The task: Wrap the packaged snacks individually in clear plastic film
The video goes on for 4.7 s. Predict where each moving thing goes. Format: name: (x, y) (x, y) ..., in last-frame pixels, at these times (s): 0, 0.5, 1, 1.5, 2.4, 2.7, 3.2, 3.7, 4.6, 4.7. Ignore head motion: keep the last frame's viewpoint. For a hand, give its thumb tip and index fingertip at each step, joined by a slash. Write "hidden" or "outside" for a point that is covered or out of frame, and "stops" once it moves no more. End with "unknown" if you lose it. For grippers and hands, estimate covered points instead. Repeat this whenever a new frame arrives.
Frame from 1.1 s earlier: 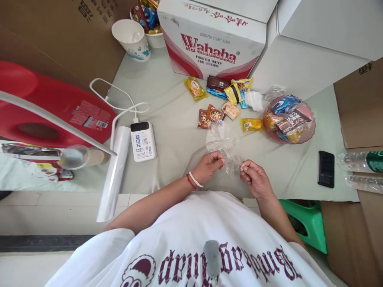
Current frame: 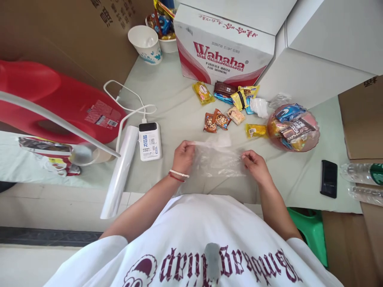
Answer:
dark brown snack bar: (226, 88) (226, 88) (226, 88) (226, 88) (225, 91) (212, 157) (218, 161) stops
clear plastic film sheet: (218, 157) (213, 161) (220, 164) (221, 162) (221, 162) (221, 162) (221, 162) (221, 166) (223, 155) (223, 156)
left hand: (196, 144)/(194, 149) (187, 144)/(194, 158) (203, 165)/(212, 158) (201, 163)/(205, 153) (208, 173)/(202, 150) (204, 170)/(201, 148) (191, 186)/(202, 174) (195, 170)/(198, 165) (206, 151)/(195, 133) (209, 153)/(196, 133)
right hand: (241, 156)/(241, 159) (224, 144)/(224, 145) (234, 141)/(235, 147) (233, 98)/(234, 96) (224, 100)/(232, 90) (219, 164)/(217, 153) (228, 193)/(225, 175) (240, 160)/(239, 163) (212, 130)/(211, 130) (212, 130)/(211, 129)

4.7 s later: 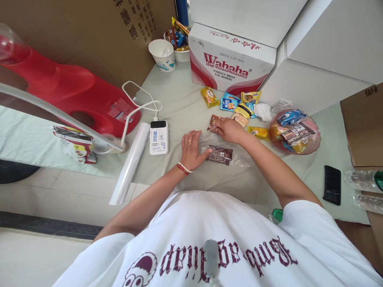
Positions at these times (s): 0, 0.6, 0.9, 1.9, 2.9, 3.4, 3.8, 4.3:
dark brown snack bar: (220, 155) (210, 156) (212, 154) (224, 152) (285, 140) (306, 137) (306, 135) (311, 145)
clear plastic film sheet: (225, 153) (208, 152) (221, 154) (228, 155) (286, 141) (306, 137) (306, 136) (311, 145)
left hand: (212, 150)/(201, 131) (200, 144)/(201, 144) (201, 159)/(199, 137) (218, 152)/(220, 151) (207, 165)/(207, 159) (190, 168)/(193, 167) stops
right hand: (216, 129)/(215, 129) (213, 154)/(207, 153) (215, 157)/(207, 153) (225, 165)/(220, 160) unknown

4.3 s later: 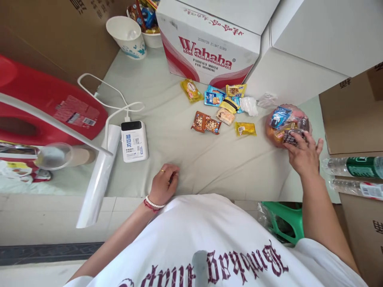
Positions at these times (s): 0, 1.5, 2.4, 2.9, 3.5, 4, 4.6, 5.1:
dark brown snack bar: (295, 138) (305, 141) stops
clear plastic film sheet: (295, 138) (305, 141) stops
clear plastic film sheet: hidden (219, 159) (201, 155) (212, 163) (211, 156) (197, 151) (200, 154) (207, 171)
pink bowl of snacks: (287, 126) (294, 129) stops
left hand: (176, 174)/(180, 172) (215, 160)/(215, 160) (191, 159)/(187, 159) (169, 147)/(165, 145) (198, 155)/(192, 146) (214, 169)/(213, 167) (214, 172)/(212, 174) (181, 174)/(177, 171)
right hand: (291, 150)/(281, 147) (230, 155)/(228, 157) (217, 155)/(218, 155) (239, 163)/(240, 162) (235, 167)/(236, 168) (222, 179)/(219, 176) (215, 174)/(217, 165) (232, 165)/(232, 163)

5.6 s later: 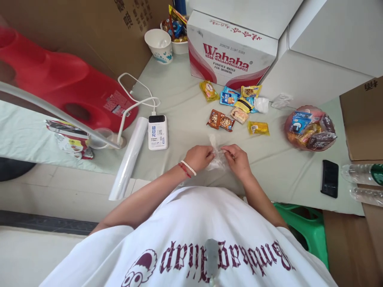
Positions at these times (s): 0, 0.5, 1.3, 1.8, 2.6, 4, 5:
pair of brown snack packets: (220, 121) (220, 121) (218, 120) (211, 122) (223, 154) (236, 153) (227, 157)
clear plastic film sheet: (217, 157) (221, 153) (229, 159) (229, 159) (229, 159) (223, 146) (229, 157)
left hand: (216, 155)/(211, 156) (193, 140)/(192, 138) (212, 172)/(214, 154) (210, 173)/(213, 154) (200, 170)/(215, 162) (229, 158)/(238, 157) (208, 145)/(203, 144)
right hand: (225, 151)/(220, 149) (249, 149)/(247, 150) (225, 131)/(225, 118) (213, 119)/(209, 118) (229, 163)/(222, 146) (232, 135)/(229, 130) (229, 164)/(219, 160)

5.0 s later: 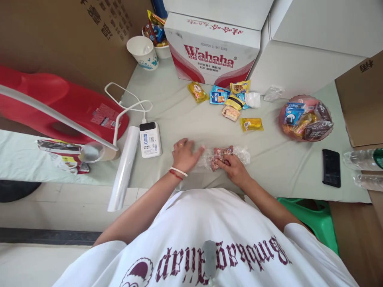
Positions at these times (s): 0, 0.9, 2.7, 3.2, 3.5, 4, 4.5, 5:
pair of brown snack packets: (222, 157) (223, 153) hidden (306, 115) stops
clear plastic film sheet: (224, 157) (227, 153) hidden (306, 115) stops
clear plastic film sheet: hidden hidden hidden (255, 99) (246, 112) (234, 142) (225, 153) (221, 153)
stack of folded plastic film: (253, 100) (253, 100) (253, 100) (253, 97) (243, 114) (228, 120) stops
left hand: (202, 147)/(197, 146) (223, 153)/(216, 139) (188, 170)/(186, 168) (170, 179)/(171, 180) (200, 159)/(199, 159) (230, 148)/(231, 137) (222, 150)/(222, 153) (219, 149)/(217, 155)
right hand: (225, 164)/(215, 161) (237, 152)/(239, 148) (300, 93)/(298, 89) (257, 103)/(256, 105) (246, 119)/(246, 119) (237, 149)/(239, 148) (235, 152)/(237, 155) (228, 157)/(230, 155)

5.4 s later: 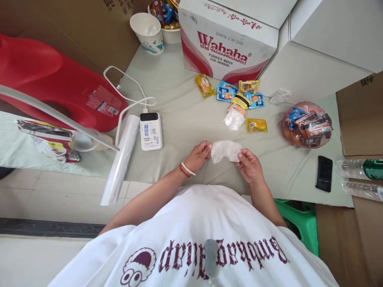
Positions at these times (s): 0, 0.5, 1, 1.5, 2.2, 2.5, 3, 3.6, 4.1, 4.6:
clear plastic film sheet: (226, 151) (224, 153) (220, 145) (221, 146) (213, 156) (215, 150) (214, 154) (216, 157) (206, 145) (214, 144)
left hand: (214, 145)/(210, 152) (214, 150)/(210, 154) (227, 163)/(224, 165) (217, 148)/(213, 153) (210, 146)/(208, 153) (203, 143)/(198, 149) (206, 146)/(200, 147) (197, 135)/(198, 141) (194, 132)/(199, 138) (187, 137)/(183, 134)
right hand: (238, 154)/(239, 154) (236, 157)/(236, 158) (229, 155)/(230, 160) (231, 156)/(230, 160) (216, 152)/(215, 152) (233, 152)/(234, 154) (224, 164)/(228, 143) (240, 154)/(239, 158) (220, 157)/(222, 153) (239, 137)/(243, 140)

